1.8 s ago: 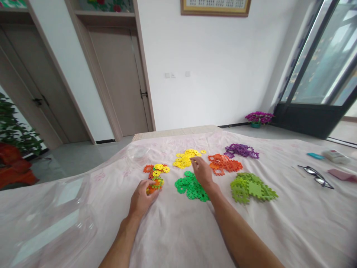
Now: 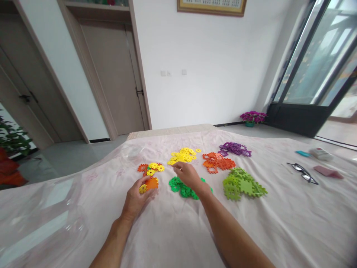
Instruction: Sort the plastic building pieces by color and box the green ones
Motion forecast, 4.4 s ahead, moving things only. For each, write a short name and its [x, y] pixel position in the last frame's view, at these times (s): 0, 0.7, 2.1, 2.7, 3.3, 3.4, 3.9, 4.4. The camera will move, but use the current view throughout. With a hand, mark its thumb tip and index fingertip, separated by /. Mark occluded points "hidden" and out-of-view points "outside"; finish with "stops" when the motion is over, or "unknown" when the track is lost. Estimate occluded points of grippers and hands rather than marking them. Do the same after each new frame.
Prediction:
solid orange toothed piece: [152, 183] [156, 188] [213, 168] stops
yellow flower disc: [151, 173] [151, 173] [151, 173] [151, 173] [151, 173] [151, 173] [150, 173] [167, 164]
left hand: [153, 188]/[148, 178] [150, 185]/[149, 176] [137, 184]/[137, 178] stops
right hand: [177, 169]/[173, 168] [181, 169]/[179, 167] [198, 161]/[195, 156] [161, 170]/[162, 170] [178, 156]/[176, 153] [172, 160]/[170, 158] [149, 177]/[148, 178] [168, 162]/[166, 160]

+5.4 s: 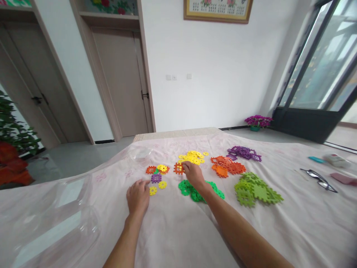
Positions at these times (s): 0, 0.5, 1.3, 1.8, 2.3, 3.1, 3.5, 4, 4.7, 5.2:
orange toothed piece: [165, 170] [165, 170] hidden hidden [163, 185] [175, 172] [210, 161] hidden hidden hidden
orange square lattice piece: [151, 170] [151, 170] hidden hidden [156, 185] stops
purple square lattice piece: [156, 178] [156, 178] hidden hidden [156, 194] [153, 190] stops
green flower disc: [157, 172] [157, 172] hidden hidden [159, 179] stops
yellow flower disc: [162, 167] [162, 167] [164, 168] [165, 181] [164, 181] [164, 179] [164, 179] [164, 179] [164, 179] hidden
left hand: [145, 187]/[149, 182] [145, 186]/[149, 182] [169, 170]/[164, 163] [168, 184]/[168, 177] [162, 196]/[156, 178] [158, 192]/[154, 179] [157, 191]/[154, 179] stops
right hand: [184, 165]/[181, 165] [209, 165]/[205, 160] [169, 203]/[169, 205] [170, 200]/[169, 202] [169, 189]/[169, 177] [176, 177]/[176, 166] [209, 163]/[216, 156] [179, 176]/[176, 169] [170, 186]/[168, 185] [189, 168]/[187, 160]

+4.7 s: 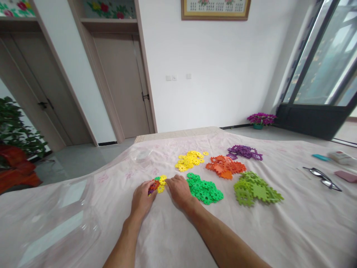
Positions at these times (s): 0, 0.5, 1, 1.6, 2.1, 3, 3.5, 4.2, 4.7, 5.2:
orange square lattice piece: [155, 185] [155, 185] [156, 185] [176, 168] [210, 166] hidden hidden hidden hidden hidden
purple square lattice piece: [151, 191] [152, 190] [151, 190] [149, 189] [150, 188] [150, 189] [150, 188] [167, 180] hidden hidden
yellow flower disc: [165, 184] [165, 184] [165, 184] [165, 184] [165, 184] [174, 176] [179, 172] hidden hidden hidden
left hand: [155, 190]/[155, 182] [154, 191]/[155, 182] [157, 189]/[157, 182] [151, 185]/[150, 178] [146, 187]/[148, 182] [148, 188]/[150, 184] [154, 189]/[151, 182] [163, 190]/[157, 174] [149, 186]/[146, 178] [141, 188]/[144, 183]
right hand: [168, 186]/[166, 185] [188, 168]/[186, 160] [163, 191]/[157, 184] [182, 169]/[180, 164] [214, 163]/[213, 158] [169, 186]/[165, 184] [179, 177]/[175, 166] [173, 180]/[170, 176] [216, 158]/[220, 157] [169, 186]/[163, 182]

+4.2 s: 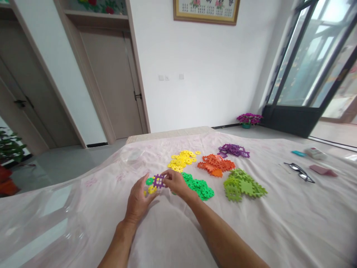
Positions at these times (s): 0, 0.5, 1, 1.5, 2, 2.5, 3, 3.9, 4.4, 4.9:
green flower disc: [150, 181] [150, 181] [150, 181] [150, 181] [150, 181] [150, 181] [150, 181] [150, 181] [147, 189] [153, 187]
yellow flower disc: [145, 194] [145, 194] [145, 194] [147, 195] [169, 168] [163, 170] [163, 170] hidden hidden hidden
yellow flower disc: [152, 189] [152, 189] [152, 189] [157, 183] [162, 178] hidden hidden hidden hidden hidden
left hand: [155, 191]/[148, 175] [141, 187]/[138, 179] [132, 190]/[136, 185] [140, 189]/[145, 185] [140, 189]/[145, 185] [140, 189]/[146, 185] [140, 189]/[146, 186] [138, 189]/[143, 184] stops
right hand: [165, 181]/[162, 176] [207, 157]/[211, 156] [161, 187]/[155, 183] [150, 197]/[152, 195] [171, 174]/[169, 169] [158, 188]/[153, 181] [159, 186]/[158, 182] [156, 188]/[153, 176] [149, 194]/[148, 190] [157, 187]/[152, 183]

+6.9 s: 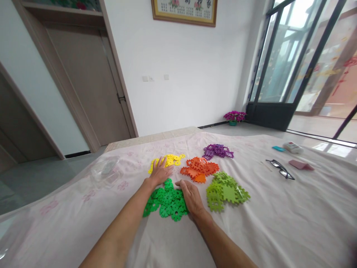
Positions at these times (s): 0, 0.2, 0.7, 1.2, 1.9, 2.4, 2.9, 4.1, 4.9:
pile of green flower discs: [168, 202] [168, 202] [176, 203] [178, 203] [180, 192] [182, 189] [175, 191] stops
pile of lime green toothed pieces: [226, 191] [226, 191] [226, 191] [226, 191] [244, 196] stops
left hand: [172, 171]/[174, 166] [164, 190]/[166, 178] [183, 204]/[173, 180] [186, 233]/[180, 191] [189, 205]/[183, 187] [187, 198]/[180, 180] [142, 218]/[136, 203] [126, 238]/[132, 221] [63, 236]/[65, 217]
right hand: [183, 180]/[175, 185] [186, 179]/[179, 181] [183, 177]/[176, 174] [189, 176]/[183, 173] [217, 172]/[211, 172] [210, 174]/[204, 173] [206, 180]/[204, 173] [206, 185]/[202, 182] [205, 188]/[202, 182]

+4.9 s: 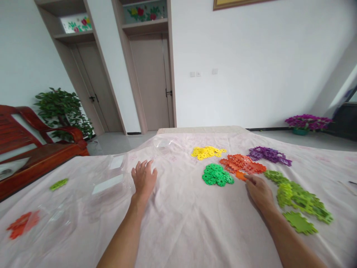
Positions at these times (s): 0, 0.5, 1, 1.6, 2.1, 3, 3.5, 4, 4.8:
clear plastic box: hidden [81, 181] [81, 181] [81, 181] [83, 179] [88, 154] [181, 180] [185, 176] [182, 176]
left hand: [154, 170]/[153, 162] [152, 179]/[150, 174] [156, 179]/[156, 173] [125, 160]/[126, 156] [104, 177]/[101, 173] [95, 159]/[92, 154] [176, 175]/[184, 166] [179, 160]/[183, 161] [157, 170]/[158, 161]
right hand: [248, 181]/[244, 177] [248, 182]/[244, 177] [247, 181]/[244, 177] [247, 181]/[244, 177] [247, 181]/[245, 177] [249, 182]/[244, 177] [249, 182]/[243, 177] [250, 182]/[244, 177] [224, 189]/[222, 173]

